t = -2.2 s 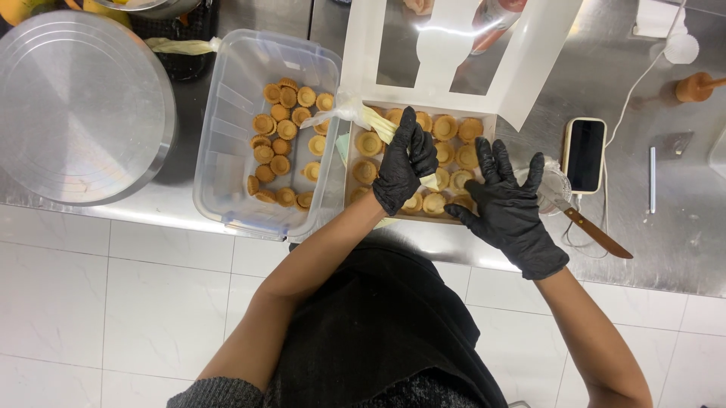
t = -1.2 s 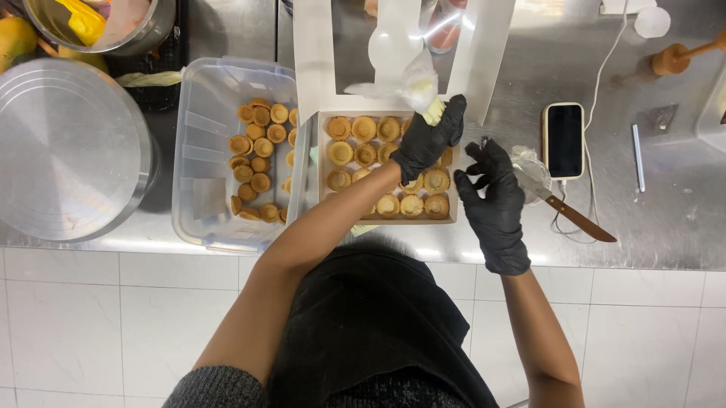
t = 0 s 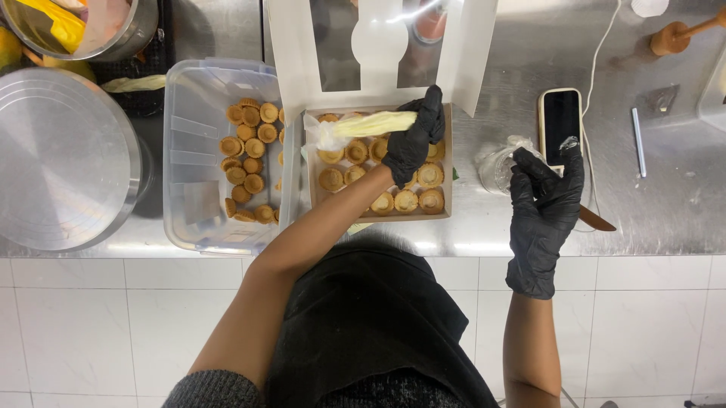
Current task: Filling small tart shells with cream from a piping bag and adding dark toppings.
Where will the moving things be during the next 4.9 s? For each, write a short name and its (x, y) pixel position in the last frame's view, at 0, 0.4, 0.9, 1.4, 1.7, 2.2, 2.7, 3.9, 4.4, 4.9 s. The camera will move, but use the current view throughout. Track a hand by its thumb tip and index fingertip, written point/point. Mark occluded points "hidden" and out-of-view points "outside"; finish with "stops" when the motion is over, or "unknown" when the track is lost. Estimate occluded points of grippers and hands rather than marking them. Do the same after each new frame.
piping bag of pale cream: (383, 122) (384, 110) (386, 108) (387, 109) (365, 127) (313, 180) (312, 182) (360, 121) stops
left hand: (437, 98)/(434, 128) (426, 85)/(419, 123) (428, 86)/(422, 119) (433, 85)/(427, 124) (413, 105)/(412, 144) (348, 151)/(360, 181) (350, 153)/(359, 181) (411, 94)/(410, 130) (400, 96)/(400, 138) (395, 93)/(404, 131)
right hand: (518, 176)/(570, 144) (508, 181)/(548, 149) (496, 179)/(521, 150) (463, 179)/(456, 149) (431, 171)/(430, 147) (428, 166)/(434, 151) (424, 170)/(430, 149) (520, 189)/(532, 157) (504, 186)/(517, 159) (440, 183)/(435, 156)

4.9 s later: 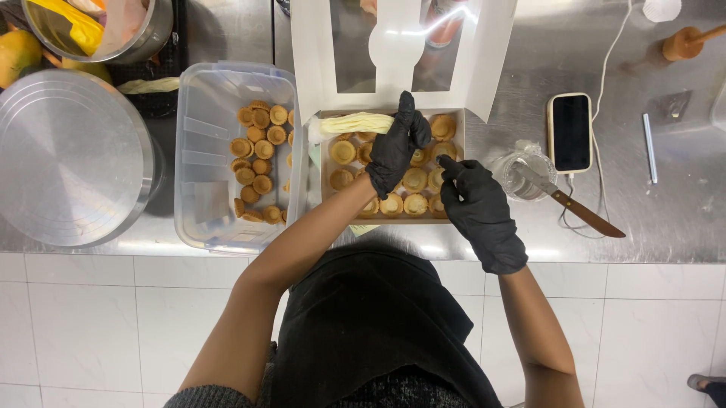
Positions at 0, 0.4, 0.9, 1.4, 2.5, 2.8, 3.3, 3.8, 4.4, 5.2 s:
piping bag of pale cream: (368, 124) (360, 129) (345, 160) (346, 162) (375, 154) (376, 150) (407, 109) (469, 105) (481, 86) (436, 123)
left hand: (404, 96)/(412, 134) (400, 102)/(415, 146) (393, 144)/(403, 167) (393, 144)/(403, 168) (441, 153)/(440, 95) (355, 98)/(375, 89) (422, 82)/(430, 65) (416, 118)/(435, 83) (416, 154)/(414, 143) (438, 98)/(437, 103)
right hand: (447, 187)/(443, 160) (439, 177)/(438, 147) (423, 185)/(423, 162) (429, 186)/(423, 160) (417, 181)/(439, 130) (420, 180)/(437, 127) (410, 135)/(399, 115) (448, 81)/(434, 105) (459, 99)/(436, 91) (444, 98)/(418, 103)

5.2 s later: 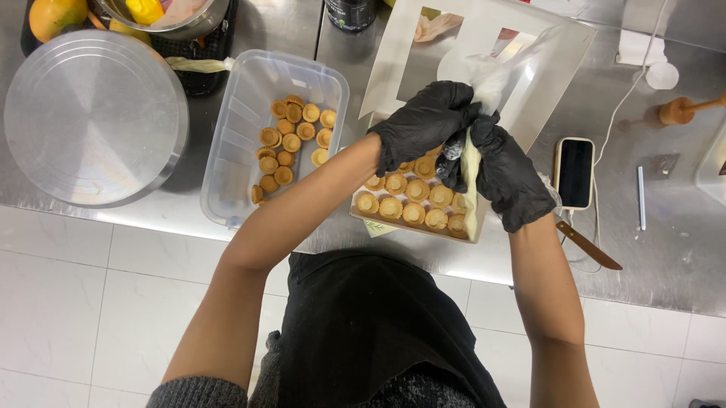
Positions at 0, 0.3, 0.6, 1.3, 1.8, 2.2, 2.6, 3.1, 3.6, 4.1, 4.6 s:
piping bag of pale cream: (473, 142) (460, 128) (473, 110) (511, 106) (496, 108) (464, 103) (456, 106) (438, 103) (440, 88) (317, 121) (327, 129)
left hand: (482, 119)/(477, 124) (478, 63)/(486, 81) (494, 49)/(503, 57) (459, 112)/(461, 85) (387, 159)/(390, 145) (367, 170)/(367, 151) (367, 170)/(366, 152) (359, 169)/(361, 150) (369, 157)/(360, 131) (344, 159)/(358, 160) (354, 173)/(364, 167)
right hand: (487, 120)/(456, 122) (468, 106)/(441, 117) (479, 112)/(460, 137) (480, 106)/(464, 126) (471, 107)/(462, 142) (438, 107)/(429, 139) (426, 111)/(426, 139) (409, 107)/(405, 135) (415, 90)/(394, 106) (387, 173)/(379, 149) (382, 167)/(385, 152)

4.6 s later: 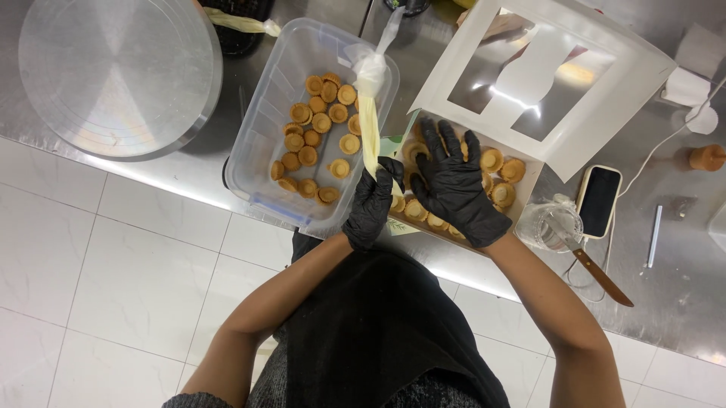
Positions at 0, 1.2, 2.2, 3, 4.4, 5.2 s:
right hand: (417, 172)/(422, 157) (416, 182)/(418, 159) (446, 182)/(435, 162) (464, 206)/(456, 173) (469, 192)/(456, 180) (461, 193)/(467, 157)

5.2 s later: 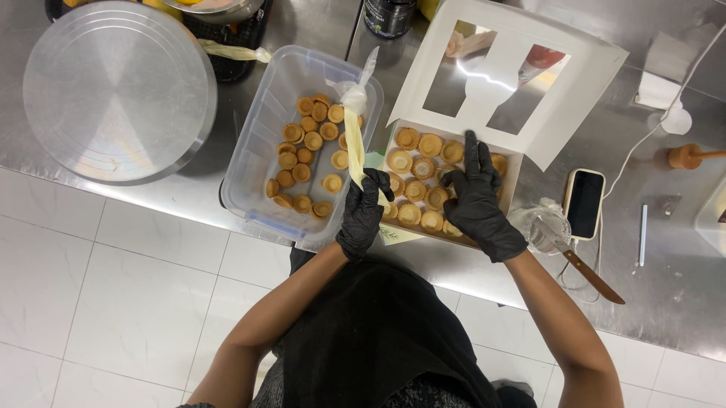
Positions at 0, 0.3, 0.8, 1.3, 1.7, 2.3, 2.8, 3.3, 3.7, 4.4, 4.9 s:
piping bag of pale cream: (354, 141) (351, 140) (347, 140) (343, 142) (342, 148) (388, 110) (386, 112) (381, 105) (388, 97) (348, 100) (347, 94)
left hand: (369, 179)/(381, 183) (369, 179)/(380, 184) (364, 179)/(375, 184) (362, 181)/(371, 182) (383, 190)/(386, 179) (428, 115)/(423, 143) (427, 115)/(418, 143) (420, 106)/(415, 132) (431, 101)/(421, 136) (396, 103)/(389, 128) (394, 100)/(388, 122)
right hand: (451, 194)/(454, 158) (453, 185)/(451, 149) (444, 181)/(448, 157) (438, 179)/(446, 152) (497, 198)/(507, 166) (563, 244)/(564, 225) (571, 255)/(562, 237) (541, 254)/(532, 235) (534, 250)/(524, 233) (536, 249)/(525, 235) (531, 250)/(519, 239)

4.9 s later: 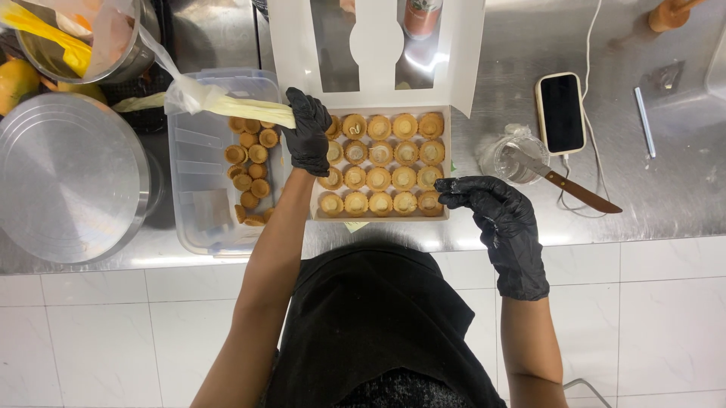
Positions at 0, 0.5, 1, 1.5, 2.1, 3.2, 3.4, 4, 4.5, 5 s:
piping bag of pale cream: (252, 109) (246, 102) (245, 98) (266, 110) (272, 102) (311, 94) (321, 100) (319, 108) (294, 156) (301, 187)
left hand: (299, 93)/(308, 116) (296, 87)/(306, 108) (294, 83)/(305, 104) (319, 96)/(329, 114) (314, 87)/(334, 118) (354, 87)/(360, 101) (366, 95)/(375, 103) (375, 100)/(376, 130) (349, 145)/(357, 167) (360, 176)/(362, 194)
right hand: (470, 197)/(457, 189) (468, 199)/(457, 191) (466, 199)/(457, 190) (465, 201)/(454, 186) (464, 201)/(456, 190) (477, 204)/(464, 189) (467, 196)/(457, 182) (399, 162)/(394, 148) (419, 147)/(408, 152) (398, 159)/(393, 134)

